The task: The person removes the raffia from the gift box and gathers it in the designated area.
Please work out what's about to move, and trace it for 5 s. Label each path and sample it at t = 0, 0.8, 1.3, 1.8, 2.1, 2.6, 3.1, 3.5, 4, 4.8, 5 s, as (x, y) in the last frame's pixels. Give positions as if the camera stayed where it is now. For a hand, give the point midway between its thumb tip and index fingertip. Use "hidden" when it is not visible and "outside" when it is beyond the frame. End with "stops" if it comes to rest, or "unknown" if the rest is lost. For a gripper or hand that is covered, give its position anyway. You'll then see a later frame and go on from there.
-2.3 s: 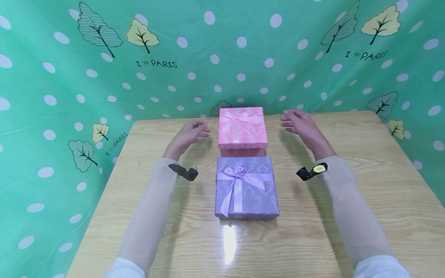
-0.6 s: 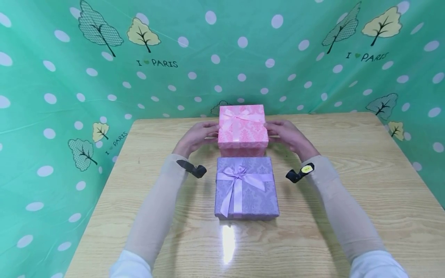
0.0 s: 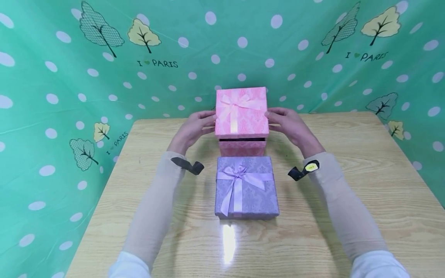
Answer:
pink gift box lid: (242, 113) (233, 100) (231, 97) (232, 104) (233, 106) (223, 107) (203, 113) (192, 119) (181, 125) (172, 133) (172, 135)
left hand: (214, 114) (205, 105) (204, 101) (202, 98) (203, 99) (192, 101) (174, 107) (162, 116) (153, 123) (146, 131) (146, 132)
right hand: (264, 110) (257, 100) (258, 98) (260, 99) (260, 99) (248, 104) (228, 111) (215, 115) (202, 122) (190, 133) (188, 136)

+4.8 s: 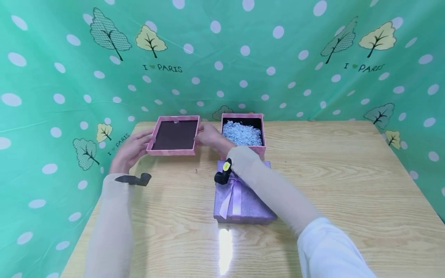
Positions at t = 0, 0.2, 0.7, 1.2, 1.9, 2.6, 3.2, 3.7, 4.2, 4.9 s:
pink gift box lid: (175, 135) (174, 137) (173, 141) (174, 145) stops
left hand: (149, 132) (148, 134) (147, 138) (148, 142) (150, 144) (143, 134) (163, 119) (183, 118) (203, 124) (218, 130)
right hand: (191, 136) (190, 139) (189, 143) (191, 144) (190, 150) (186, 136) (190, 123) (209, 120) (225, 119) (233, 121)

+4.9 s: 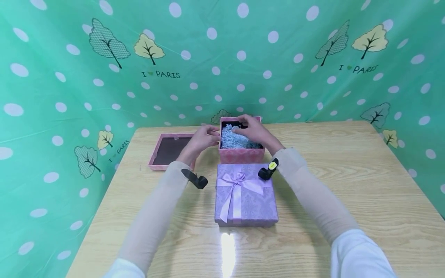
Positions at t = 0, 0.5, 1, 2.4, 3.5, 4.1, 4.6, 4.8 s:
bunch of light blue raffia: (237, 139) (237, 139) (234, 138) (230, 137) (237, 130) (243, 123) (250, 119) (255, 118)
right hand: (232, 124) (230, 126) (230, 131) (227, 139) (234, 122) (242, 114) (250, 112) (258, 110)

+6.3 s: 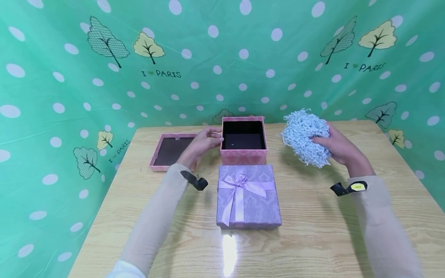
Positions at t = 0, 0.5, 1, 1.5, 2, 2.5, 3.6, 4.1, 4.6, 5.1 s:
bunch of light blue raffia: (307, 138) (316, 146) (321, 152) (323, 155) stops
right hand: (308, 131) (318, 137) (325, 141) (328, 143) (330, 145) (331, 143) (336, 134) (336, 129) (324, 122) (304, 135)

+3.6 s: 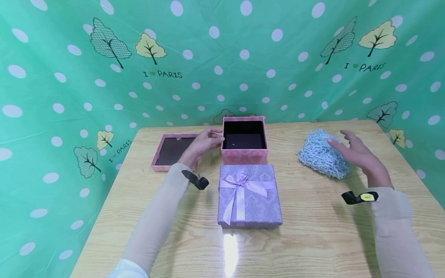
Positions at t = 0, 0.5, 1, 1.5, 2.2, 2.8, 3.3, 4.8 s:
left hand: (220, 135) (220, 135) (215, 132) (214, 137) (217, 158) (218, 174) (219, 177) (218, 178)
right hand: (336, 134) (336, 128) (325, 122) (305, 134) (284, 160) (274, 176) stops

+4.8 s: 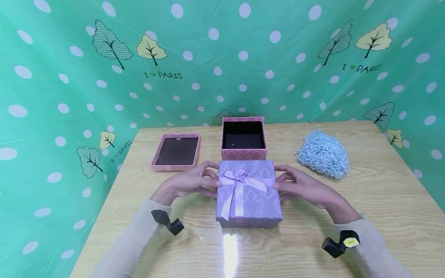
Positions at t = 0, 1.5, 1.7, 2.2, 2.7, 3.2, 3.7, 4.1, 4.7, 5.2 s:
purple gift box lid: (248, 191) (241, 155) (239, 150) (238, 139) (236, 140) (239, 138) (229, 138) (211, 141) (187, 155) (171, 170)
left hand: (217, 177) (209, 151) (208, 147) (206, 141) (206, 138) (205, 136) (194, 135) (176, 138) (152, 151) (134, 165)
right hand: (273, 178) (267, 149) (265, 147) (266, 140) (265, 139) (270, 136) (258, 135) (240, 140) (215, 158) (197, 175)

